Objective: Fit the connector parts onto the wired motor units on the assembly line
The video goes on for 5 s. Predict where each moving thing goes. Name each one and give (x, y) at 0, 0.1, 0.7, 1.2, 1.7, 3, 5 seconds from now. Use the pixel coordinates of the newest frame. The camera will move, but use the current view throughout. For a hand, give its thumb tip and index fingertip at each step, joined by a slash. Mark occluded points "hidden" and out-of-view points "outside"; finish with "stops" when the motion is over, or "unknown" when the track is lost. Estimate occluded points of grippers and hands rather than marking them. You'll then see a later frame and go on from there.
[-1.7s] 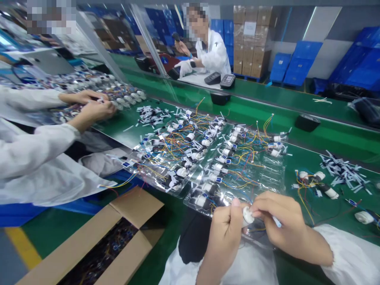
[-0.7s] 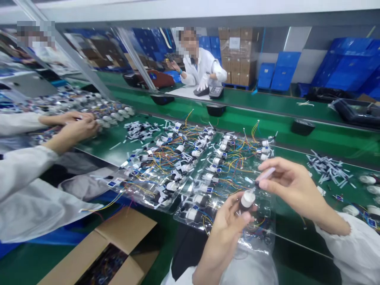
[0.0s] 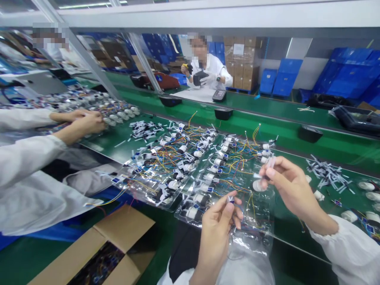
white wired motor unit: (259, 185) (260, 195) hidden hidden hidden (267, 213) (264, 167)
black connector with white tubes: (267, 168) (262, 175) (248, 201) (248, 207) (248, 207) (266, 202) (272, 168)
left hand: (236, 201)/(237, 194) (233, 202)/(234, 192) (232, 207)/(232, 207) (233, 210)/(237, 216) (235, 212)/(236, 214) (259, 233)/(256, 223) (269, 163)/(254, 158)
right hand: (267, 169)/(268, 171) (257, 179)/(259, 180) (238, 206)/(238, 212) (239, 211)/(238, 219) (244, 207)/(238, 215) (258, 207)/(261, 220) (311, 156)/(308, 150)

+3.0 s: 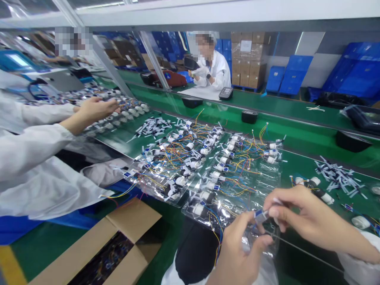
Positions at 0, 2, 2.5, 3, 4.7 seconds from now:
white wired motor unit: (274, 214) (270, 167) stops
white wired motor unit: (314, 182) (314, 182) (304, 187) (313, 204) (300, 241)
black connector with white tubes: (274, 203) (278, 168) stops
left hand: (267, 234)/(263, 224) (283, 164)/(265, 158) unknown
right hand: (267, 208)/(270, 222) (323, 158)/(319, 151) (305, 183)/(299, 186) (369, 172)/(364, 175) unknown

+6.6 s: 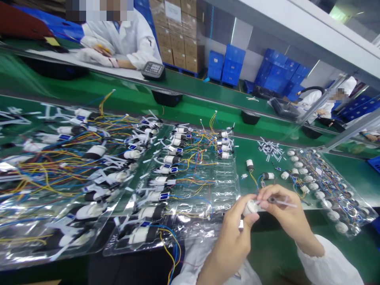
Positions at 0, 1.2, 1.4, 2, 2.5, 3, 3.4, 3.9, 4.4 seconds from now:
white wired motor unit: (251, 208) (254, 215) (252, 211) (277, 198) (287, 213) hidden hidden hidden hidden
black connector with white tubes: (273, 200) (273, 207) (271, 202) (293, 192) (295, 196) (273, 213) (266, 211) hidden hidden
left hand: (255, 210)/(258, 198) (244, 218)/(255, 199) (252, 216)/(258, 200) (261, 205)/(262, 214) (265, 217)/(263, 215) (251, 209)/(262, 202) (252, 212)/(259, 213) stops
right hand: (260, 202)/(264, 202) (263, 212)/(261, 215) (255, 213)/(255, 193) (295, 192)/(290, 192) (296, 189)/(294, 186) (270, 213)/(269, 213) (263, 213)/(259, 212) (262, 209)/(258, 215) (264, 212)/(260, 214)

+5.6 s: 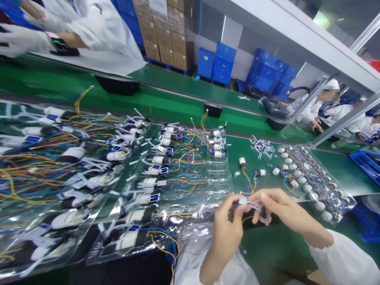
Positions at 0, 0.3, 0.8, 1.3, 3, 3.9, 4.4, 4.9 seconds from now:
white wired motor unit: (263, 214) (267, 205) (243, 174) (219, 161) stops
white wired motor unit: (261, 173) (261, 173) hidden hidden (264, 169) (271, 224) (258, 215) (254, 214)
black connector with white tubes: (259, 205) (266, 192) (250, 162) (224, 159) stops
black connector with white tubes: hidden hidden hidden hidden hidden hidden (262, 151) (279, 196)
left hand: (245, 201)/(249, 205) (249, 213)/(249, 218) (201, 203)/(195, 198) (204, 132)/(202, 131) (248, 253)/(246, 262) (285, 220)/(282, 222) (277, 220)/(272, 220) (267, 211)/(264, 218)
right hand: (259, 194)/(247, 206) (272, 197)/(256, 182) (249, 158)/(250, 159) (216, 160)/(220, 157) (285, 151)/(281, 157) unknown

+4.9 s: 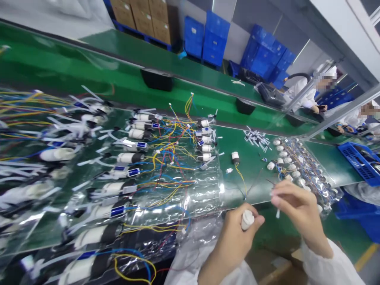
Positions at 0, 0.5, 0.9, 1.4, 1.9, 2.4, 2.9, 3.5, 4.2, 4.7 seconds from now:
white wired motor unit: (247, 219) (250, 222) (251, 222) (252, 225) (254, 229) (255, 227) (272, 229) hidden hidden hidden
black connector with white tubes: (277, 203) (263, 218) (267, 219) (262, 225) (268, 225) (274, 226) (294, 223) (261, 217) (260, 222) (262, 223)
left hand: (263, 217)/(259, 225) (254, 224)/(258, 229) (256, 223)/(258, 229) (250, 228)/(257, 228) (243, 239)/(258, 231) (256, 228)/(259, 218) (257, 211)/(254, 199) (252, 222)/(256, 210) (255, 222)/(257, 226) (254, 223)/(262, 235)
right hand: (270, 196)/(271, 194) (259, 223)/(254, 220) (259, 221)/(257, 221) (261, 222)/(254, 228) (267, 228)/(254, 235) (267, 224)/(268, 209) (301, 221)/(297, 219) (264, 219)/(260, 218) (260, 224)/(255, 222) (264, 222)/(256, 223)

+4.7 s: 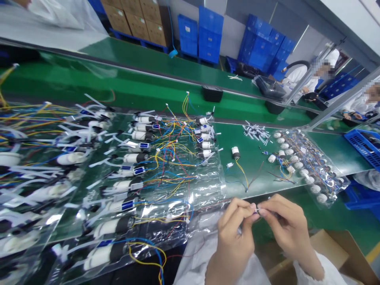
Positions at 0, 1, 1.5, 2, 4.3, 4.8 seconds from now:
white wired motor unit: hidden hidden hidden (260, 195) (206, 162) (206, 162)
white wired motor unit: (235, 152) (235, 152) (235, 152) (235, 152) hidden (260, 206)
black connector with white tubes: (260, 211) (266, 208) (266, 210) (261, 178) (215, 158) (215, 158)
left hand: (252, 211)/(260, 221) (254, 212)/(261, 217) (253, 221)/(263, 227) (214, 245)/(210, 264) (231, 212)/(260, 215) (255, 199)/(263, 204)
right hand: (262, 210)/(254, 211) (270, 210)/(257, 214) (265, 216)/(262, 230) (256, 176)/(255, 186) unknown

